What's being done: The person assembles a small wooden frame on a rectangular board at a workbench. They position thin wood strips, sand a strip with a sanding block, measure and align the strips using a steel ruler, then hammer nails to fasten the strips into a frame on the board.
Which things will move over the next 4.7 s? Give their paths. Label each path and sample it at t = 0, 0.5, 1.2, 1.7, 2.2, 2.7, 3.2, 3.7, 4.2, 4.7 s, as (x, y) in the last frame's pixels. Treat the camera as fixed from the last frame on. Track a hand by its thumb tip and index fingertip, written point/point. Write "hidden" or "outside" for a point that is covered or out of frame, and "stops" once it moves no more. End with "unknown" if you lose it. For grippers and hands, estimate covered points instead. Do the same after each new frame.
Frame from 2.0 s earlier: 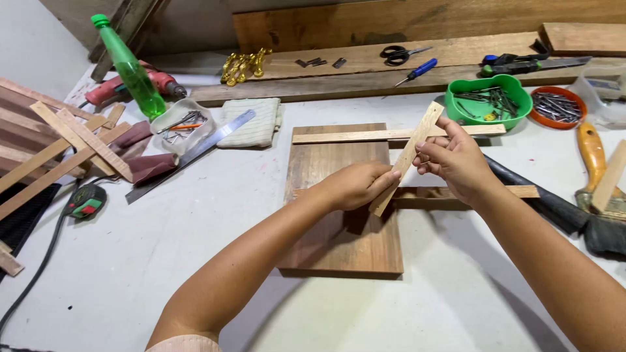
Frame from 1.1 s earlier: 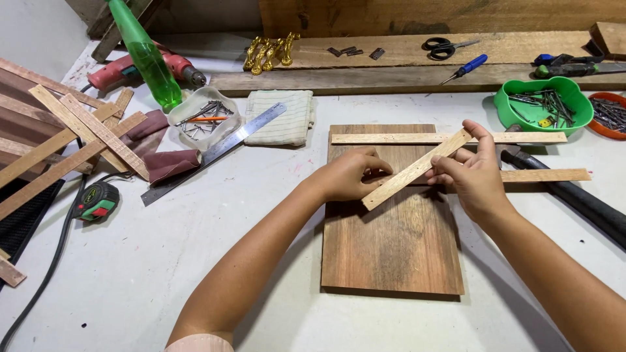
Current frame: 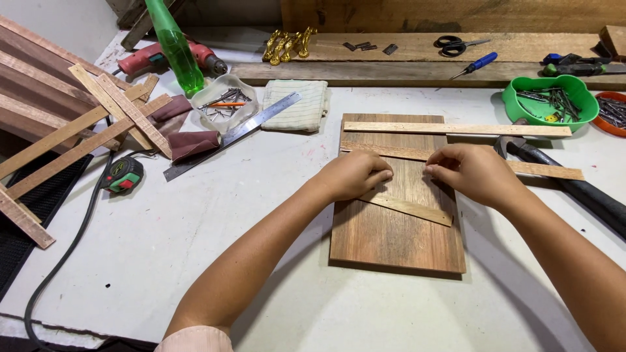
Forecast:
short wood strip with end holes: (401, 206) (401, 206) (401, 206) (401, 206) (401, 206) (401, 206) (401, 206) (401, 206) (379, 183) (374, 189)
long tan wood strip: (460, 160) (468, 133) (450, 127) (437, 128) stops
maroon sanding block: (194, 145) (194, 145) (194, 145) (194, 145) (194, 145) (196, 135) (224, 136) (357, 170) (399, 181) (391, 168)
left hand: (391, 176)/(388, 176) (375, 150)/(375, 135) (371, 139)/(378, 116) (282, 159)/(285, 128) (194, 166)/(187, 117) (192, 153)/(192, 133) (219, 155)/(223, 130) (342, 195)/(356, 160) (375, 195)/(382, 171) (373, 186)/(364, 178)
right hand: (429, 171)/(430, 166) (446, 151)/(429, 127) (430, 135)/(416, 118) (314, 152)/(300, 136) (199, 144)/(179, 122) (194, 139)/(184, 119) (234, 143)/(221, 120) (370, 179)/(364, 151) (423, 188)/(394, 164) (403, 173)/(393, 159)

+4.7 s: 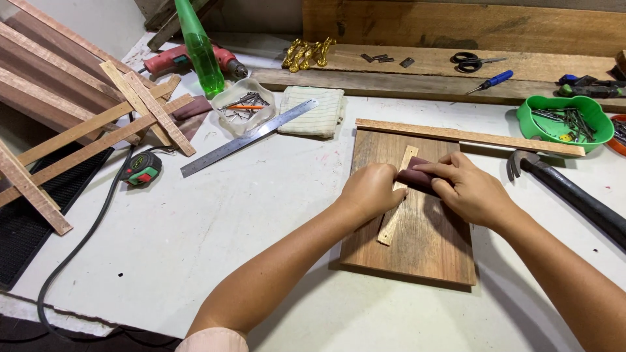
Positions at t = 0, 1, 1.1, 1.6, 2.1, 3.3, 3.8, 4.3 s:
short wood strip with end holes: (398, 196) (404, 201) (405, 201) (402, 199) (402, 199) (402, 191) (408, 178) (406, 183)
maroon sanding block: (421, 176) (404, 167) (405, 159) (402, 170) (403, 182) (432, 145) (442, 151) (409, 175)
left hand: (402, 193)/(393, 184) (405, 211)/(392, 147) (405, 212)/(393, 149) (402, 209)/(390, 146) (402, 209)/(391, 144) (400, 180)/(410, 163) (404, 196)/(388, 177) (410, 210)/(388, 176)
right hand: (435, 181)/(424, 167) (414, 179)/(406, 165) (413, 170)/(409, 155) (411, 182)/(406, 165) (410, 193)/(400, 182) (435, 156)/(431, 140) (443, 162)/(441, 144) (415, 187)/(407, 173)

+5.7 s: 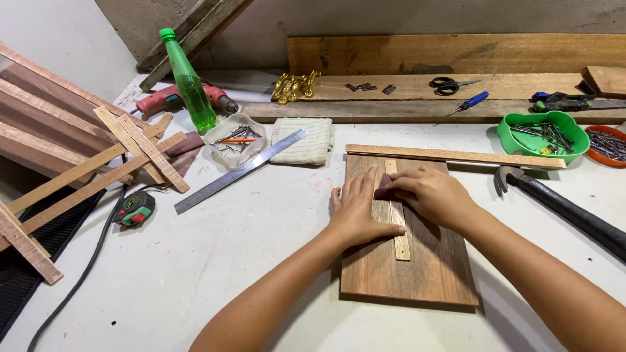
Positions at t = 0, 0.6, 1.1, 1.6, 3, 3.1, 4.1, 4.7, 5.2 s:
short wood strip with end holes: (397, 209) (396, 209) (401, 210) (399, 208) (403, 216) (404, 215) (405, 213) (401, 198) (412, 222)
maroon sanding block: (391, 187) (389, 167) (399, 215) (430, 199) (397, 187) (398, 203) (411, 194) (434, 189) (405, 194)
left hand: (405, 238)/(373, 166) (404, 238)/(374, 165) (407, 240)/(385, 166) (404, 213)/(391, 175) (414, 238)/(383, 164) (412, 239)/(383, 165) (421, 220)/(398, 161) (398, 210)/(384, 193) (407, 236)/(399, 228)
right hand: (395, 197)/(387, 186) (395, 178)/(387, 165) (410, 227)/(393, 211) (437, 211)/(425, 195) (401, 199)/(392, 187) (406, 216)/(396, 204) (422, 210)/(411, 194) (442, 202)/(437, 186) (414, 207)/(402, 193)

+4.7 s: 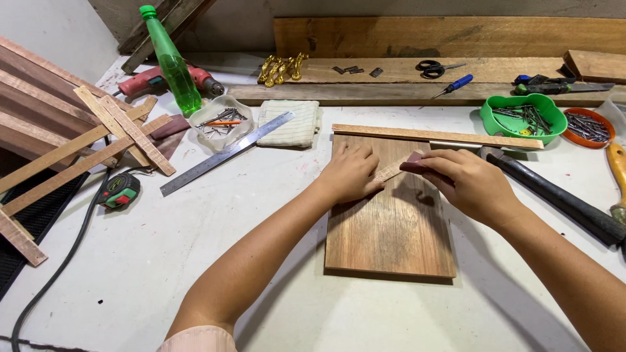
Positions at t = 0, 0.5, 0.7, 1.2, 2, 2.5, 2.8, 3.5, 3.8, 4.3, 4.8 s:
short wood strip with end holes: (385, 174) (395, 196) (394, 195) (393, 198) (394, 200) (391, 198) (394, 195) (384, 193) (383, 193) (379, 195) (377, 193)
maroon sanding block: (417, 164) (389, 170) (388, 174) (387, 151) (388, 153) (386, 161) (390, 149) (402, 154) (392, 156) (376, 150) (376, 175)
left hand: (383, 187)/(370, 172) (390, 211)/(383, 204) (401, 214)/(378, 161) (399, 219)/(374, 144) (399, 220)/(375, 145) (398, 222)/(373, 147) (404, 216)/(378, 142) (378, 185)/(387, 181) (370, 203)/(378, 189) (375, 214)/(374, 199) (391, 235)/(369, 199)
right hand: (424, 177)/(420, 161) (397, 183)/(386, 169) (398, 188)/(387, 173) (392, 164)/(388, 152) (393, 166)/(386, 154) (393, 174)/(384, 163) (395, 159)/(388, 147) (410, 165)/(405, 150) (401, 170)/(392, 151) (384, 159)/(380, 148) (388, 186)/(380, 176)

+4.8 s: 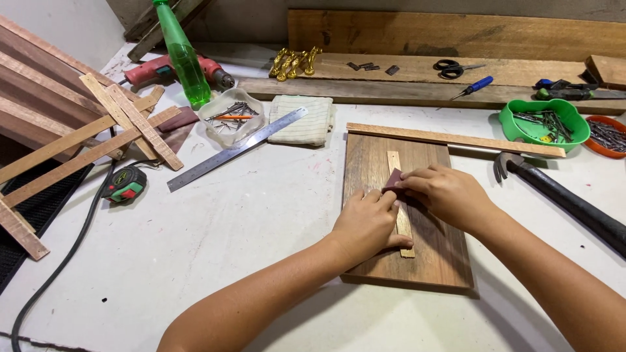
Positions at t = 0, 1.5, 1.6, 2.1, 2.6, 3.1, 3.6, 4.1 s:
short wood strip with end holes: (401, 204) (407, 203) (409, 194) (417, 211) (417, 210) (418, 207) (412, 206) (414, 214)
maroon sanding block: (397, 183) (408, 145) (415, 145) (407, 174) (405, 163) (410, 198) (398, 157) (384, 167)
left hand: (411, 248)/(389, 208) (393, 193)/(408, 182) (393, 197)/(396, 179) (409, 227)/(402, 220) (415, 232)/(413, 224) (412, 233)/(408, 223) (409, 228)/(408, 221) (386, 190)/(380, 140)
right hand: (409, 196)/(401, 185) (416, 158)/(410, 142) (423, 159)/(419, 144) (417, 189)/(410, 174) (415, 174)/(408, 161) (420, 215)/(410, 201) (407, 168)/(401, 157) (391, 185)/(383, 170)

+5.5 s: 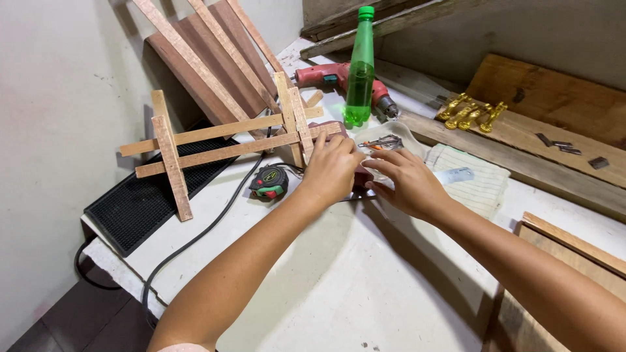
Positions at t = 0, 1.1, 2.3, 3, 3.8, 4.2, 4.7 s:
long tan wood strip: (577, 242) (577, 242) outside outside outside stops
steel ruler: (396, 185) (396, 185) (396, 185) (396, 185) (396, 185) (396, 185) (411, 205)
left hand: (350, 168)/(360, 160) outside/(586, 338) (567, 288)/(581, 282) (569, 345)/(576, 325) (461, 230)/(466, 214) (409, 190)/(418, 175) (423, 201)/(445, 181)
right hand: (369, 187)/(365, 165) outside/(600, 335) outside outside (518, 261)/(508, 244) (448, 201)/(439, 182) (458, 215)/(454, 188)

